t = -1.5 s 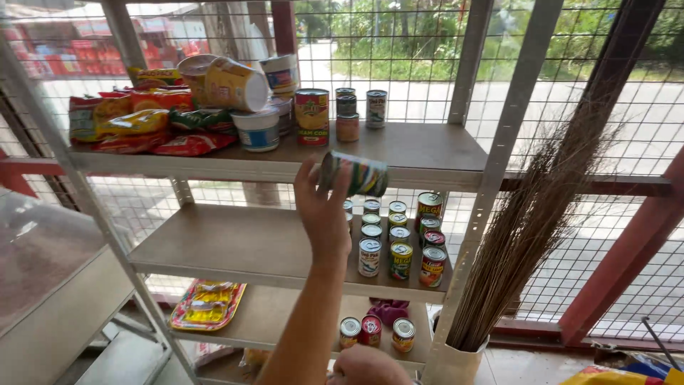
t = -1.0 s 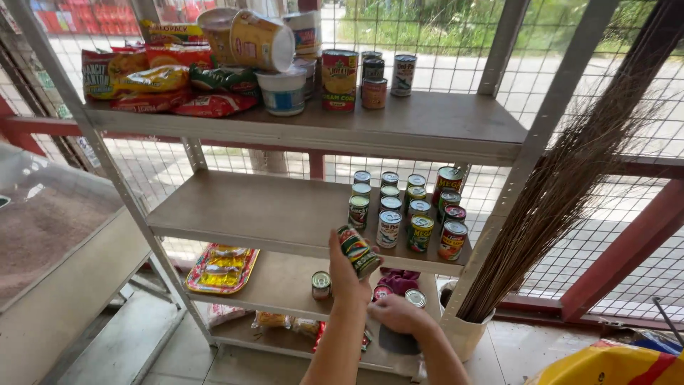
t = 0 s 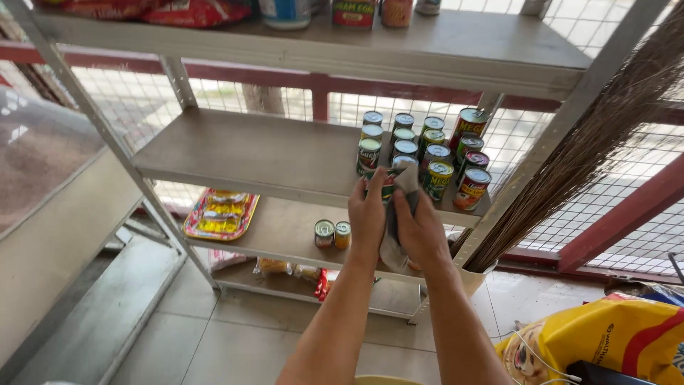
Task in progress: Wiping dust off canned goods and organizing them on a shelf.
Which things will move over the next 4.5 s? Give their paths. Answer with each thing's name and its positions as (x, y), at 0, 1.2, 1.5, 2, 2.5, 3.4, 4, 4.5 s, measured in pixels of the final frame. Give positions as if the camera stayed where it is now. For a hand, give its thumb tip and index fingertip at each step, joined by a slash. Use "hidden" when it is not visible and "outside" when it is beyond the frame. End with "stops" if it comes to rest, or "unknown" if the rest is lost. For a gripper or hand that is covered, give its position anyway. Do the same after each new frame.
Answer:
green sardine can: (384, 190) (381, 194) (412, 200) (361, 186) (396, 194) (367, 184) (382, 188) (401, 191)
grey cleaning cloth: (401, 214) (397, 213) (425, 202) (385, 216) (409, 222) (389, 216) (399, 204) (417, 195)
left hand: (387, 164)/(374, 170) (374, 165)/(390, 178) (418, 182)/(419, 189) (348, 160)/(366, 170) (380, 172)/(399, 177) (359, 165)/(365, 162) (364, 169)/(380, 177) (405, 178)/(411, 179)
right hand: (393, 186)/(395, 195) (394, 188)/(388, 175) (445, 170)/(443, 170) (359, 220)/(382, 180) (401, 180)/(403, 205) (364, 206)/(379, 189) (394, 201)/(401, 180) (406, 182)/(409, 180)

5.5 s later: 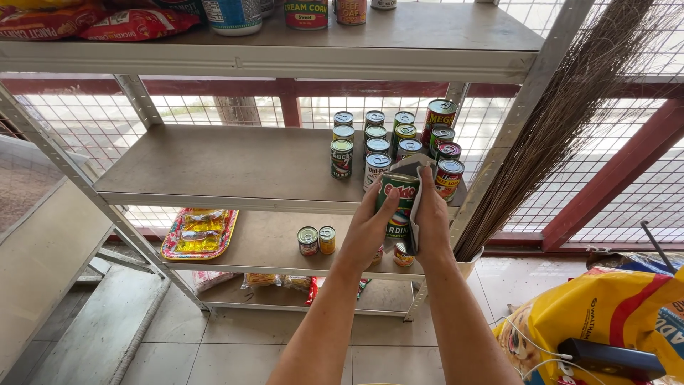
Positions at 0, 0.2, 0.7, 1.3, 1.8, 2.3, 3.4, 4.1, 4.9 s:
green sardine can: (397, 204) (366, 183) (388, 203) (381, 202) (368, 196) (376, 198) (378, 202) (381, 211) (394, 215)
grey cleaning cloth: (416, 192) (381, 204) (410, 203) (398, 209) (385, 213) (391, 214) (395, 220) (402, 211) (412, 211)
left hand: (394, 188)/(402, 181) (351, 177)/(374, 179) (372, 180)/(389, 181) (382, 183)/(383, 183) (355, 176)/(367, 179) (359, 177)/(371, 181) (376, 177)/(375, 173) (386, 182)/(388, 183) (390, 185)/(397, 177)
right hand: (428, 166)/(404, 186) (365, 197)/(377, 177) (413, 165)/(397, 203) (396, 176)/(393, 209) (354, 213)/(367, 199) (362, 209)/(373, 207) (377, 198)/(382, 212) (393, 180)/(388, 205) (419, 171)/(406, 208)

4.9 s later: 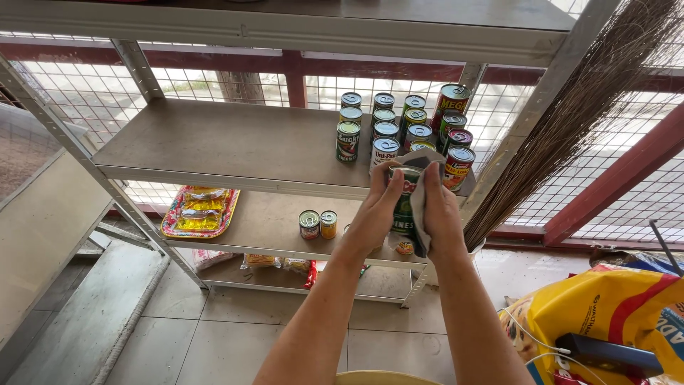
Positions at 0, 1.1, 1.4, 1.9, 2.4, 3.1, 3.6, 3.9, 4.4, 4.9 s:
green sardine can: (404, 201) (383, 188) (395, 200) (399, 199) (372, 181) (362, 174) (377, 184) (386, 189) (392, 190) (365, 190)
grey cleaning cloth: (422, 198) (398, 215) (415, 202) (422, 201) (386, 214) (393, 174) (387, 182) (407, 180) (416, 178) (383, 197)
left hand: (402, 169)/(408, 162) (376, 162)/(387, 163) (400, 172)/(402, 159) (394, 171)/(401, 167) (358, 163)/(368, 162) (371, 155)/(364, 148) (362, 153)/(373, 147) (372, 162)/(376, 149) (384, 167)/(380, 145) (357, 155)/(377, 162)
right hand: (432, 156)/(416, 194) (372, 190)/(381, 197) (409, 161)/(398, 191) (427, 165)/(407, 198) (384, 214)/(386, 168) (379, 165)/(386, 164) (375, 174)/(377, 170) (402, 154)/(394, 179) (422, 149)/(407, 179) (360, 180)/(369, 183)

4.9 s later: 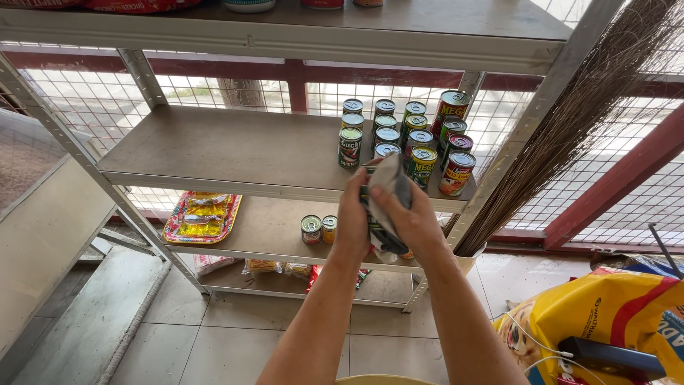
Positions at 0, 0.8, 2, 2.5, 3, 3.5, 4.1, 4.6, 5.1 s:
green sardine can: (370, 196) (374, 194) (359, 186) (383, 205) (368, 185) (366, 190) (375, 200) (371, 203) (391, 195)
grey cleaning cloth: (388, 203) (388, 203) (376, 207) (401, 203) (382, 214) (386, 215) (396, 213) (389, 215) (410, 204)
left hand: (362, 161)/(382, 168) (373, 163)/(385, 164) (341, 169)/(364, 170) (379, 177)/(386, 167) (357, 169)/(367, 165) (373, 172)/(370, 165) (362, 170)/(361, 167) (363, 174)/(370, 170) (415, 201)/(394, 156)
right hand: (365, 186)/(373, 189) (371, 186)/(374, 187) (353, 221)/(369, 179) (398, 174)/(386, 196) (369, 217)/(380, 180) (360, 214)/(374, 191) (391, 211)/(389, 191) (396, 209)/(384, 183) (417, 176)/(398, 179)

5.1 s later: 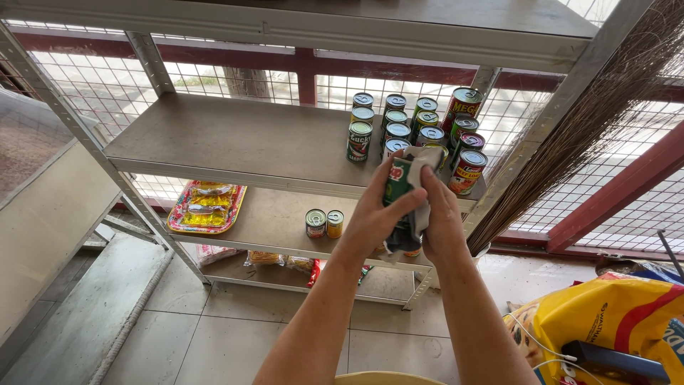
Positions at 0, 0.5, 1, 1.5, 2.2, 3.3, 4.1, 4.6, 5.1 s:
green sardine can: (400, 188) (391, 182) (408, 194) (381, 182) (389, 196) (390, 197) (383, 200) (373, 187) (381, 189)
grey cleaning cloth: (419, 198) (410, 205) (424, 204) (408, 207) (408, 210) (402, 216) (397, 216) (389, 226) (399, 213)
left hand: (425, 195)/(403, 149) (392, 208)/(374, 146) (414, 225)/(403, 150) (397, 207)/(386, 165) (390, 205)/(391, 184) (386, 176)/(398, 165) (382, 172)/(388, 174) (381, 175)/(369, 163) (392, 176)/(390, 166)
right hand: (427, 169)/(407, 172) (402, 183)/(401, 175) (439, 164)/(419, 173) (404, 178)/(397, 184) (414, 174)/(391, 176) (374, 194)/(384, 199) (377, 193)/(403, 176) (365, 219)/(382, 183) (380, 198)/(385, 195)

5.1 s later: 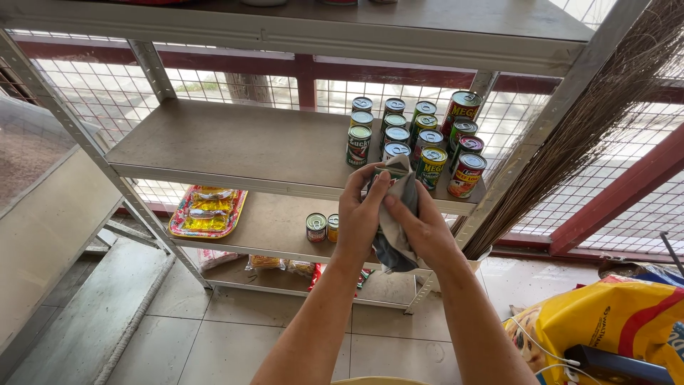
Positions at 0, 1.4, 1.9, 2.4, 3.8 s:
green sardine can: (379, 190) (391, 202) (390, 201) (381, 192) (326, 183)
grey cleaning cloth: (398, 214) (408, 214) (407, 219) (394, 231) (376, 259)
left hand: (390, 177)/(388, 167) (388, 180)/(399, 156) (393, 182)/(401, 171) (371, 174)/(380, 173) (312, 161)/(309, 170)
right hand: (378, 199)/(384, 196) (420, 163)/(396, 205) (411, 170)/(392, 203) (371, 211)/(382, 195) (362, 254)/(368, 250)

